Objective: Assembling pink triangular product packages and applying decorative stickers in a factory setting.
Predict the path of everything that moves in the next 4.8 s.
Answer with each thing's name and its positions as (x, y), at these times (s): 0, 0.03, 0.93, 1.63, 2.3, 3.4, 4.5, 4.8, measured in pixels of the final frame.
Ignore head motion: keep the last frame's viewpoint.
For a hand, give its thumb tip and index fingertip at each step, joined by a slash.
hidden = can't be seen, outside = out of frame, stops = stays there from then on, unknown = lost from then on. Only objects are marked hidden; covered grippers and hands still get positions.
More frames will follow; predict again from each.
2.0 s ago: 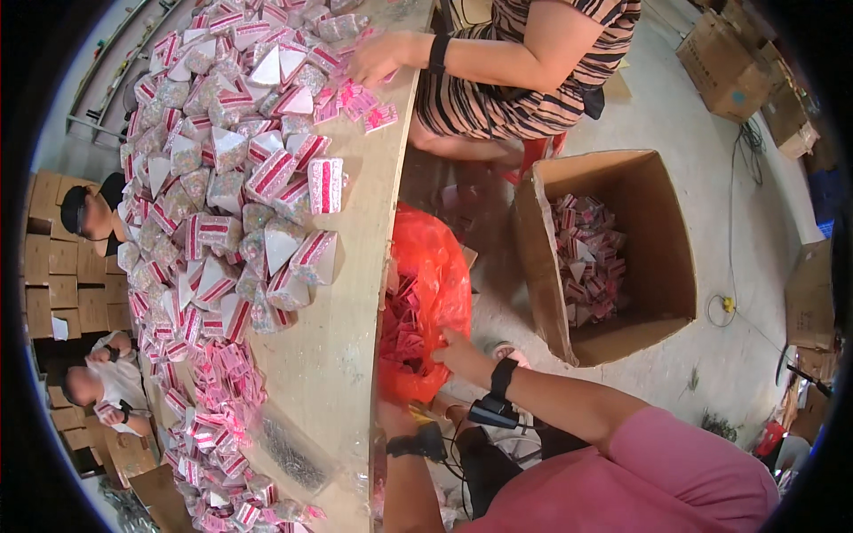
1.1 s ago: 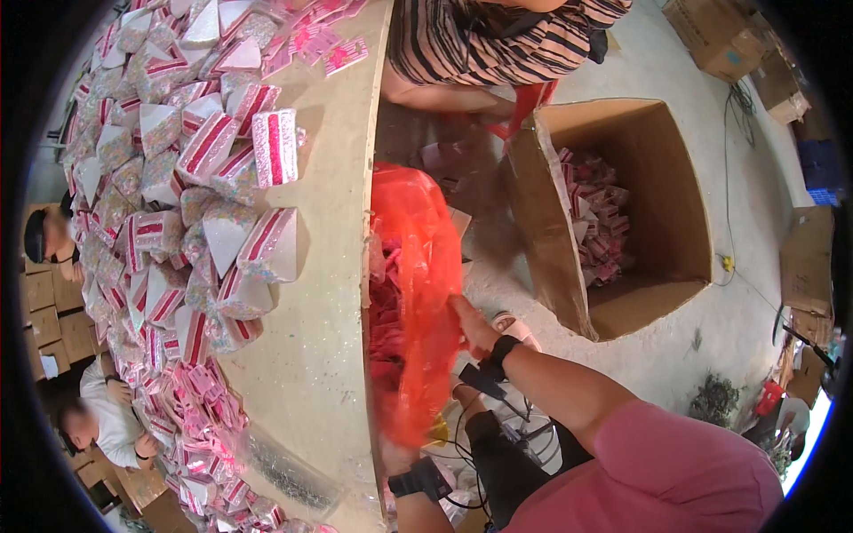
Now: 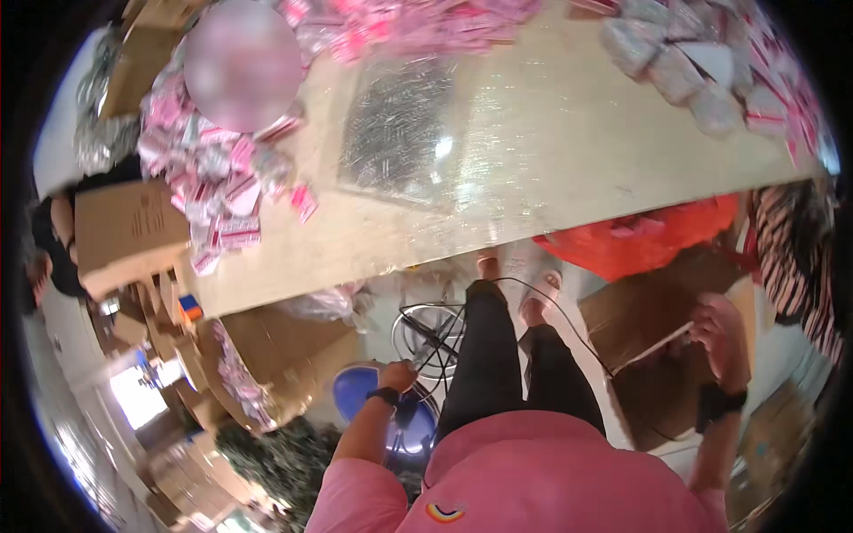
blue round stool: (384, 406) (387, 408) (414, 387) (466, 363) hidden hidden hidden hidden
left hand: (414, 368)/(410, 364) (419, 375)/(415, 371) (480, 371)/(473, 375) (480, 333)/(482, 332) (474, 288)/(470, 294) (361, 207)/(370, 210) (376, 222)/(382, 225) (379, 225)/(385, 227)
right hand: (712, 302)/(702, 295) (727, 306)/(717, 299) (703, 266)/(694, 252) (726, 229)/(716, 223) (687, 254)/(679, 249) (565, 334)/(565, 307) (257, 124)/(252, 134) (399, 144)/(390, 137)

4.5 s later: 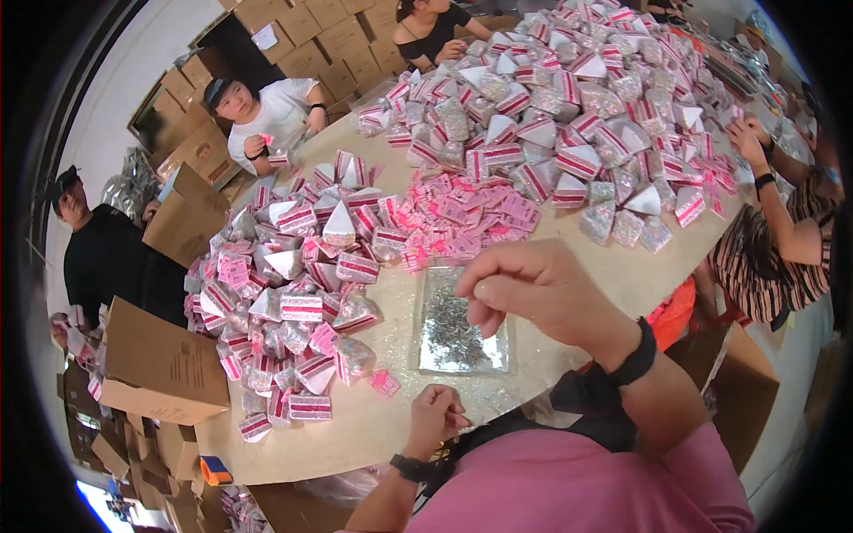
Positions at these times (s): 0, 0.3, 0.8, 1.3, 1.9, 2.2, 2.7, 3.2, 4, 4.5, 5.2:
pink paper tag: hidden hidden hidden hidden hidden hidden hidden hidden (408, 246) (509, 340) (566, 361)
left hand: (449, 393)/(454, 395) (452, 395)/(456, 397) (456, 391)/(459, 392) (418, 396)/(407, 382) (366, 368)/(362, 368) (396, 267)/(391, 264) (415, 263)/(409, 246) (402, 262)/(400, 253) (412, 236)/(411, 242) (502, 337)/(509, 335) (517, 360)/(519, 344)
right hand: (479, 294)/(465, 301) (469, 330)/(460, 325) (479, 319)/(482, 319) (481, 316)/(484, 314) (494, 323)/(495, 326) (501, 327)/(500, 329) (521, 345)/(518, 344) (519, 345)/(519, 346) (528, 342)/(529, 341) (549, 330)/(550, 328) (568, 326)/(567, 323)

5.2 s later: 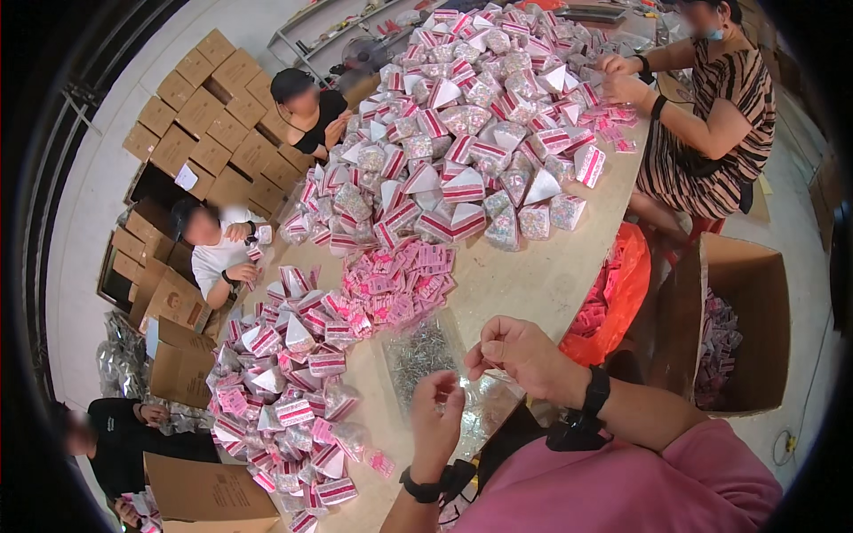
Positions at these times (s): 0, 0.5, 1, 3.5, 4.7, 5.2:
pink paper tag: (496, 377) (508, 398) (543, 406) hidden hidden hidden
left hand: (462, 391)/(458, 378) (475, 372)/(472, 380) (496, 408)/(497, 367) outside outside (448, 313)/(465, 299)
right hand: (482, 348)/(482, 345) (483, 365)/(479, 371) (491, 384)/(493, 396) (540, 390)/(546, 383) (549, 393)/(553, 390) (535, 386)/(536, 379)

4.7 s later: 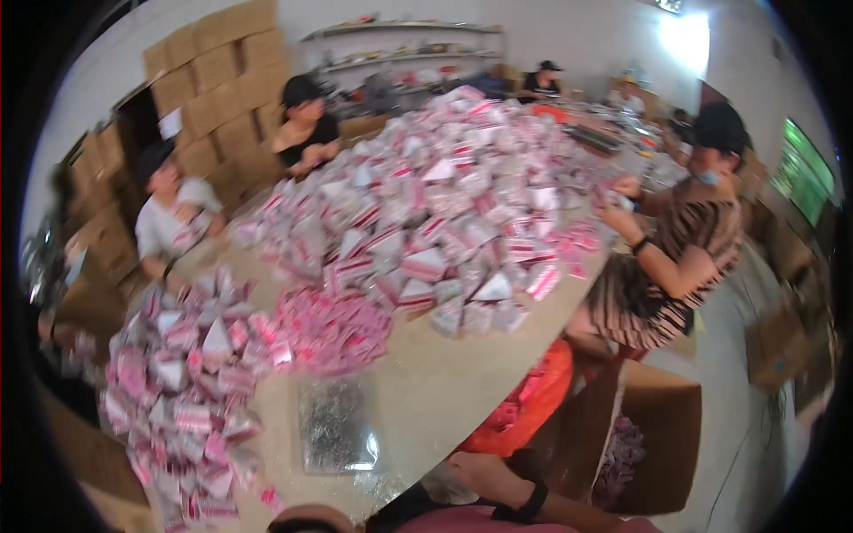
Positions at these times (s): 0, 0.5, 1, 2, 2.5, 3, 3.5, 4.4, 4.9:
glittery cake-slice ornament: (446, 316) (446, 316) (446, 311) (426, 439) (390, 439) stops
pink paper tag: hidden hidden (459, 457) (478, 478) hidden hidden hidden hidden hidden
left hand: outside (397, 383)/(410, 372) (460, 334)/(427, 302) (424, 463)/(411, 419) (417, 461)/(373, 420) (420, 462)/(370, 423) stops
right hand: (453, 472)/(456, 470) (442, 463)/(442, 457) (471, 455)/(470, 452) (453, 444)/(445, 443) (427, 469)/(423, 456) (433, 470)/(432, 465) stops

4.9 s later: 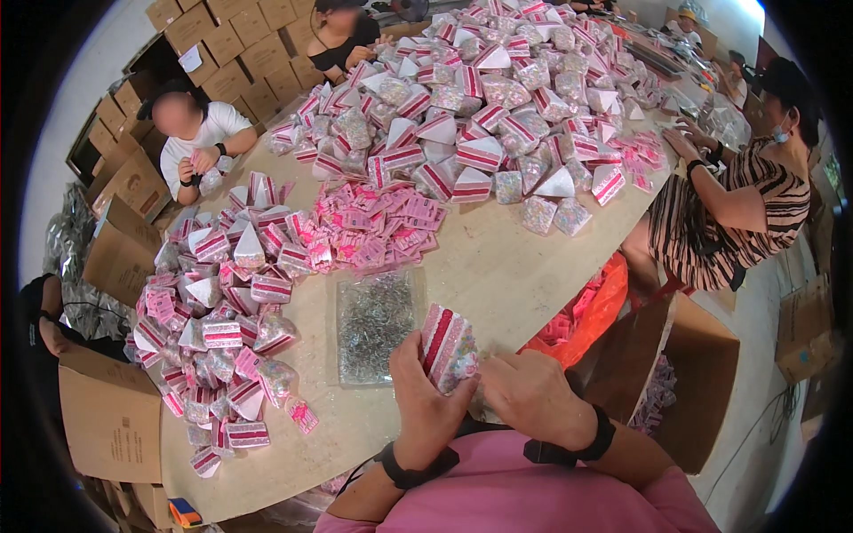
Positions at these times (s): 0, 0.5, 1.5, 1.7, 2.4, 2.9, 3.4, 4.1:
glittery cake-slice ornament: (448, 349) (447, 348) (449, 344) (449, 346) (452, 345) (454, 346) (460, 357) (472, 357)
left hand: (466, 375)/(418, 333) (468, 373)/(422, 330) (460, 369)/(422, 329) (463, 372)/(425, 329) (468, 370)/(427, 327) (470, 374)/(431, 331) (476, 385)/(443, 348) (485, 385)/(454, 345)
right hand: (488, 384)/(495, 381) (489, 379)/(492, 376) (488, 374)/(485, 364) (489, 375)/(481, 361) (489, 377)/(488, 369) (487, 376)/(488, 368) (487, 386)/(490, 378) (488, 376)/(488, 370)

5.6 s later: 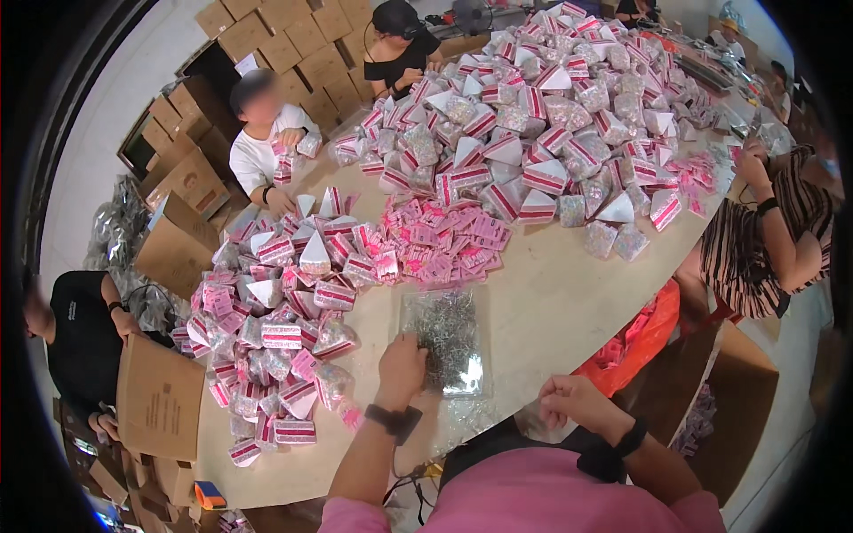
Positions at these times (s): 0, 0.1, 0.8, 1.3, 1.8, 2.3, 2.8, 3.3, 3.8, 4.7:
pink paper tag: hidden hidden hidden hidden hidden hidden (419, 262) (427, 267) (523, 336) (556, 386)
left hand: (423, 349)/(414, 341) (417, 350)/(413, 345) (407, 335)/(405, 323) (479, 370)/(483, 356) (501, 372)/(507, 358) (427, 269)/(415, 262) (420, 261)/(413, 256) (420, 259)/(418, 252) (509, 324)/(505, 317) (529, 348)/(521, 351)
right hand: (544, 399)/(541, 403) (541, 401)/(538, 405) (534, 403)/(531, 405) (494, 378)/(489, 366) (504, 383)/(503, 376) (553, 356)/(551, 359) (558, 349)/(557, 350) (552, 330)/(551, 333) (549, 333)/(551, 332) (550, 344)/(541, 348)

